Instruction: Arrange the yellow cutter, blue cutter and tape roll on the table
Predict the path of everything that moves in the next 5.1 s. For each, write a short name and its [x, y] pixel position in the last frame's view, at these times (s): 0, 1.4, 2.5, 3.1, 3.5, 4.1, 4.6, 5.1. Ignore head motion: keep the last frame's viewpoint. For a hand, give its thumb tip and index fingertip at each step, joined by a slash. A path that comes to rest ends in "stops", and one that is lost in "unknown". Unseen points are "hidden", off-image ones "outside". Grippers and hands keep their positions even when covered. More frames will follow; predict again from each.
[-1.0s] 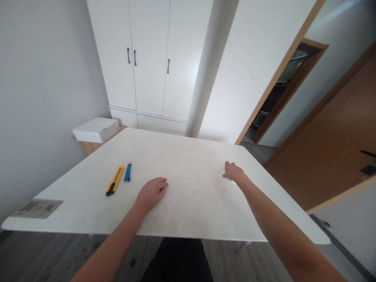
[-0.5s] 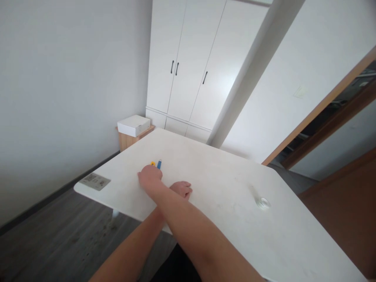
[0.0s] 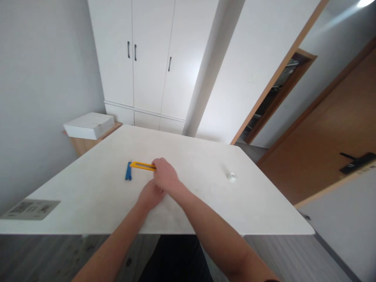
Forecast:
yellow utility cutter: [145, 166] [236, 187] stops
blue utility cutter: [129, 172] hidden [241, 197] [245, 196] stops

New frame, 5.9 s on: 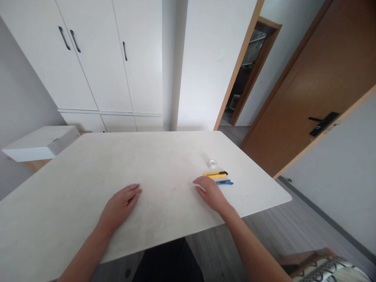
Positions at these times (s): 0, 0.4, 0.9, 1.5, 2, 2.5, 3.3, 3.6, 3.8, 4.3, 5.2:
yellow utility cutter: [216, 174] [216, 174] [212, 176] [214, 169] [203, 162] [113, 169] [69, 186] [84, 192] stops
blue utility cutter: [223, 183] [219, 182] [216, 175] [217, 168] [206, 159] [116, 169] [79, 210] [41, 224] stops
clear tape roll: [212, 164] [212, 164] [212, 164] [212, 164] [172, 169] [118, 176] [105, 188] stops
right hand: [197, 187]/[193, 184] [223, 183]/[217, 181] [221, 178]/[215, 175] [215, 172]/[215, 165] [207, 168]/[206, 162] [119, 183]/[122, 171] [67, 200]/[74, 186] [101, 181]/[101, 174] [157, 174]/[154, 173] [182, 189]/[180, 180] [182, 189]/[181, 180]

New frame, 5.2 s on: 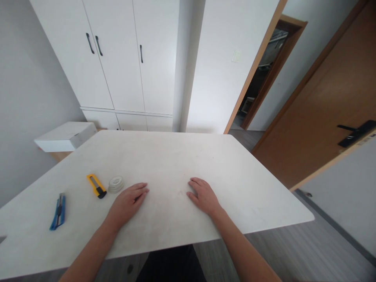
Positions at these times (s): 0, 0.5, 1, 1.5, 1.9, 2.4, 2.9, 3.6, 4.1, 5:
right hand: [189, 192]/[188, 183] [189, 193]/[188, 183] [189, 193]/[188, 183] [189, 193]/[188, 183] [189, 193]/[188, 183] [185, 187]/[184, 183] [117, 191]/[107, 179] [116, 189]/[108, 183] [113, 191]/[105, 184] [117, 192]/[109, 186]

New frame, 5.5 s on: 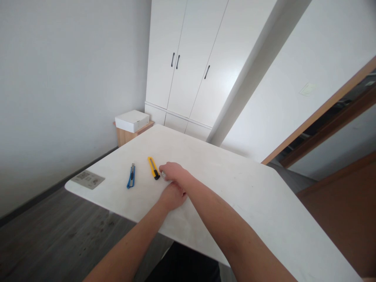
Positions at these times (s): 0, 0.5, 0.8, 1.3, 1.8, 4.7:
clear tape roll: [164, 175] [206, 180] [208, 198] [208, 198] [256, 201] [256, 201]
right hand: [166, 179]/[160, 173] [208, 185]/[203, 178] [212, 203]/[206, 195] [212, 210]/[206, 192] [235, 226]/[233, 207] [151, 172]/[157, 167]

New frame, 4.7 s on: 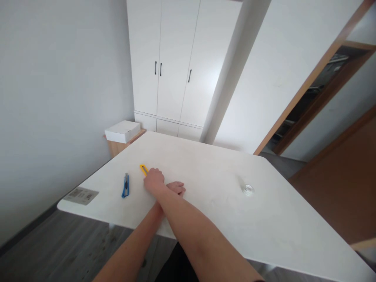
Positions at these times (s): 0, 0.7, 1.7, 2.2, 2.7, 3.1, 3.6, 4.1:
yellow utility cutter: [146, 172] [252, 203] stops
blue utility cutter: [126, 186] [126, 186] [126, 186] [126, 186] [161, 173] [256, 213] [255, 213] [258, 214]
right hand: [146, 179]/[151, 173] [261, 209]/[256, 204] [252, 203]/[251, 196] [127, 189]/[135, 187] [166, 178]/[167, 177] [264, 217]/[261, 213] [260, 217]/[255, 208] [196, 198]/[199, 189]

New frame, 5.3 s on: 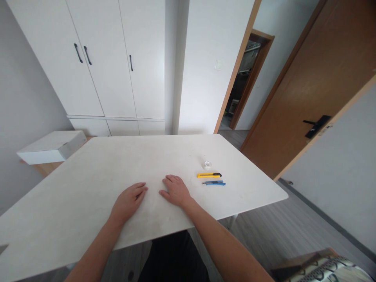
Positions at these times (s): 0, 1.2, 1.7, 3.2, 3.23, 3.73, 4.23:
yellow utility cutter: [209, 175] [209, 175] [209, 175] [209, 175] [209, 175] [204, 179] [205, 162]
blue utility cutter: [214, 183] [214, 183] [214, 183] [212, 182] [211, 183] [207, 179] [207, 160]
right hand: [160, 192]/[162, 181] [160, 192]/[162, 181] [160, 192]/[162, 181] [215, 183]/[211, 180] [215, 183]/[211, 180] [211, 181]/[207, 177] [205, 168]/[208, 160]

